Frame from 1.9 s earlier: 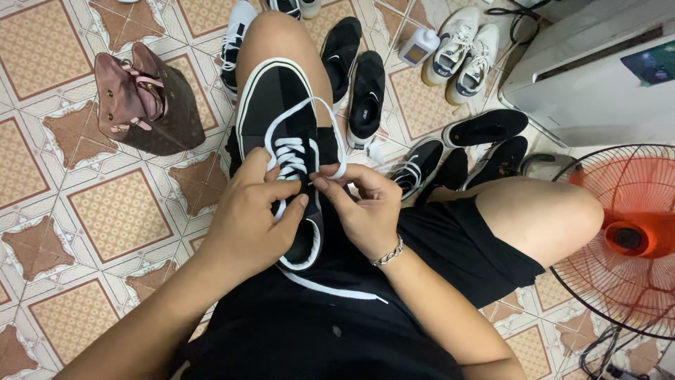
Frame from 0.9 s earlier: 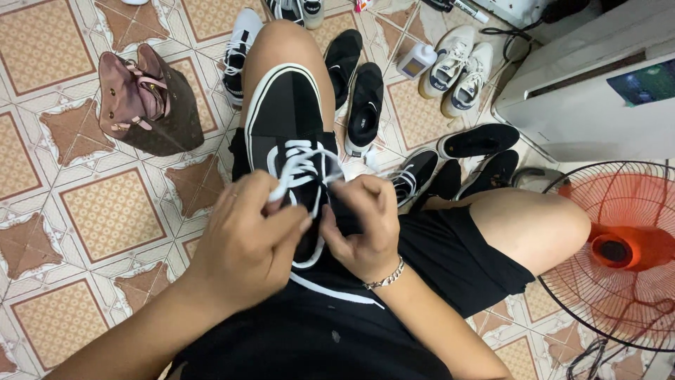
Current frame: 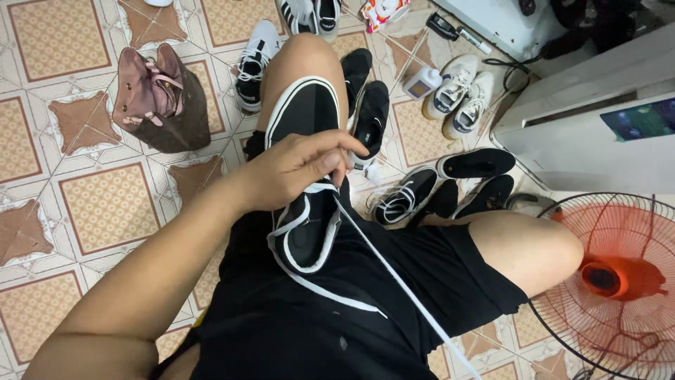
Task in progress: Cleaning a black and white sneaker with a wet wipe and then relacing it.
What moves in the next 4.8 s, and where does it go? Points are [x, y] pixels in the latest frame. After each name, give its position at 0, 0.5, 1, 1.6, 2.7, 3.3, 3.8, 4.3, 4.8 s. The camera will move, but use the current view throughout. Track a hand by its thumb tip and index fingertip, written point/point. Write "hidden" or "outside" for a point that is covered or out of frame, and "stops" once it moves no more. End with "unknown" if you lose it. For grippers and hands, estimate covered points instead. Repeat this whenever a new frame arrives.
black and white sneaker: [305, 179] [304, 171] [291, 170] [291, 170] [287, 168] [294, 167] stops
white shoelace: [335, 201] [316, 185] [300, 183] [303, 178] [304, 181] [304, 180] [303, 178] [307, 185] [303, 179]
left hand: [343, 162]/[364, 155] [303, 231]/[281, 201] [195, 114]/[202, 96] [288, 243]/[308, 231] [284, 199]/[286, 189] [281, 202]/[281, 196] [304, 228]/[293, 202] [300, 222]/[269, 220] [274, 187]/[278, 179]

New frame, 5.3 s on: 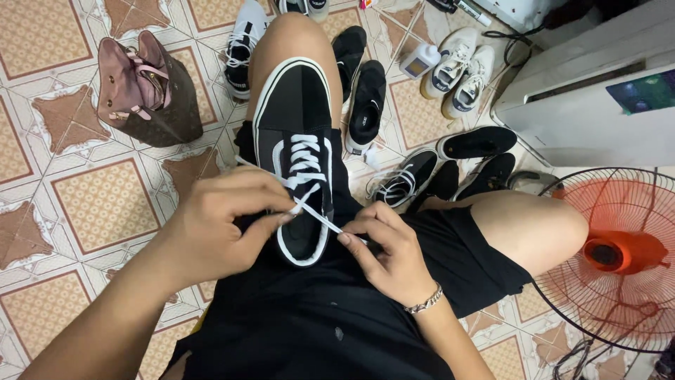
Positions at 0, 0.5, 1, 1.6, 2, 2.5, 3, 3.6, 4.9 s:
white shoelace: [305, 177] [304, 175] [304, 184] [308, 191] [381, 235] [306, 174] [305, 168] [307, 164] [307, 161]
left hand: [282, 219]/[284, 212] [268, 184]/[271, 183] [299, 214]/[280, 175] [352, 365]/[386, 361] [351, 223]/[350, 218] [284, 148]/[280, 163] [278, 127]/[256, 112] [311, 206]/[312, 194] [325, 251]/[324, 233]
right hand: [344, 239]/[346, 233] [350, 255]/[352, 255] [383, 342]/[388, 337] [338, 267]/[335, 248] [491, 301]/[459, 264] [390, 244]/[378, 242] [406, 251]/[391, 249] [345, 191]/[352, 161] [328, 246]/[324, 236]

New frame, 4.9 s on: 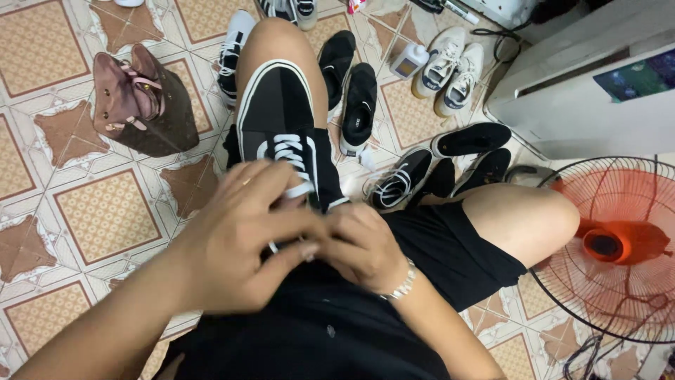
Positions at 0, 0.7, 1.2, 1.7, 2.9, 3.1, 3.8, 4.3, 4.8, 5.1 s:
black and white sneaker: [284, 154] [288, 172] [285, 164] [280, 165] [273, 163] [283, 164] [287, 167] [281, 166] [280, 161] [284, 159]
white shoelace: [292, 160] [320, 202] [300, 181] [292, 176] [291, 183] [303, 182] [297, 185] [289, 189] [296, 168] [301, 166]
left hand: [311, 246]/[310, 229] [332, 160]/[342, 165] [284, 220]/[274, 200] [264, 211]/[269, 200] [66, 142]/[78, 140] outside/[18, 155] [343, 316]/[343, 305] outside/[54, 379] [301, 218]/[301, 210] [301, 214]/[303, 211]
right hand: [320, 244]/[314, 234] outside [375, 213]/[375, 205] [281, 213]/[281, 206] [307, 217]/[326, 164] [316, 222]/[331, 170] [380, 315]/[392, 305] [308, 213]/[317, 200] [323, 209]/[326, 200] [326, 211]/[328, 200]

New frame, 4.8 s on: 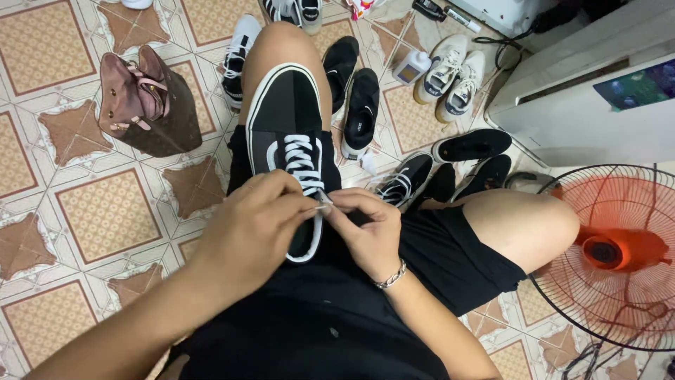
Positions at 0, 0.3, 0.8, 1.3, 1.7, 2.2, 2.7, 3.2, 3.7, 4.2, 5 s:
black and white sneaker: [288, 158] [292, 156] [289, 156] [291, 155] [295, 154] [295, 163] [398, 205] [433, 219] [441, 225] [430, 212] [442, 202]
white shoelace: [302, 167] [305, 165] [304, 164] [305, 160] [307, 174] [313, 186] [362, 225] [402, 240] [412, 242] [404, 234] [418, 224]
left hand: [306, 215]/[306, 207] [305, 212]/[307, 209] [312, 207]/[304, 209] [323, 203]/[312, 203] [308, 212]/[305, 177] [284, 222]/[265, 177] [320, 215]/[367, 182] [370, 239]/[354, 231] [388, 246]/[391, 223] [386, 234]/[390, 243] [405, 215]/[415, 217]
right hand: [326, 208]/[329, 200] [328, 210]/[331, 200] [327, 213]/[330, 201] [336, 204]/[334, 198] [345, 190]/[342, 192] [493, 178]/[483, 185] [496, 200]/[455, 158] [475, 242]/[485, 219] [481, 246]/[497, 226] [466, 221]/[493, 205] [424, 235]/[434, 232]

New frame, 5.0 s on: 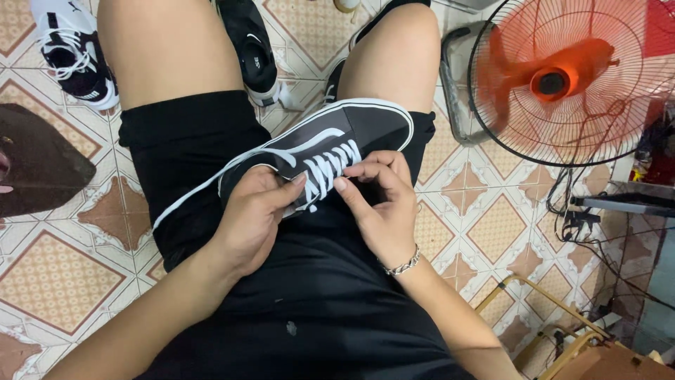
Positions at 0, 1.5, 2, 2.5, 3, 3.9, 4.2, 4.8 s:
black and white sneaker: [316, 156] [323, 157] [321, 158] [319, 159] [318, 161] [208, 164] [160, 188] [100, 247]
white shoelace: [328, 173] [331, 173] [328, 175] [328, 176] [328, 178] [214, 185] [188, 194] [103, 274]
left hand: [303, 175]/[320, 167] [302, 178]/[319, 174] [296, 183]/[294, 187] [298, 181]/[308, 177] [296, 185]/[311, 175] [210, 285]/[196, 251] [187, 257]/[152, 234] outside
right hand: [339, 182]/[349, 173] [361, 175]/[360, 171] [340, 185]/[347, 183] [367, 162]/[367, 158] [356, 163]/[361, 155] [255, 218]/[243, 134] [239, 229]/[209, 166] [318, 329]/[314, 318]

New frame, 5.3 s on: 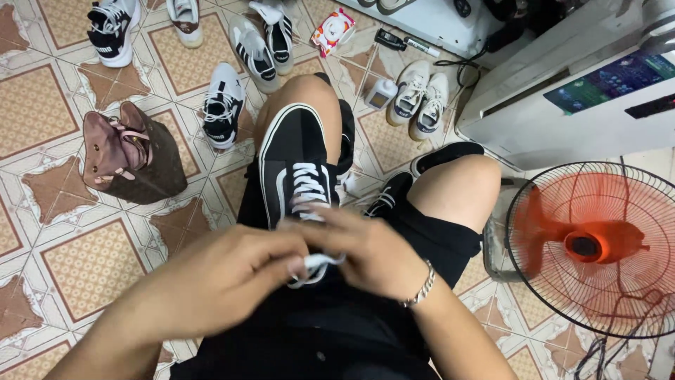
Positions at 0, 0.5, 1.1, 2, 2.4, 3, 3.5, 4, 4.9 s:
white shoelace: [309, 201] [308, 201] [311, 196] [309, 185] [308, 191] [308, 194] [311, 193] [320, 195] [315, 203]
left hand: [300, 266]/[300, 265] [256, 216]/[256, 213] [281, 154]/[296, 161] [307, 207]/[310, 200] [306, 200]/[304, 195] [271, 185]/[278, 189] [311, 192]/[318, 185] [320, 198]/[319, 166] [318, 207]/[331, 182]
right hand: [334, 263]/[292, 235] [377, 202]/[373, 188] [355, 182]/[347, 183] [330, 191]/[329, 174] [314, 217]/[316, 208] [368, 195]/[364, 196] [329, 179]/[337, 155] [332, 187]/[329, 179] [322, 221]/[324, 220]

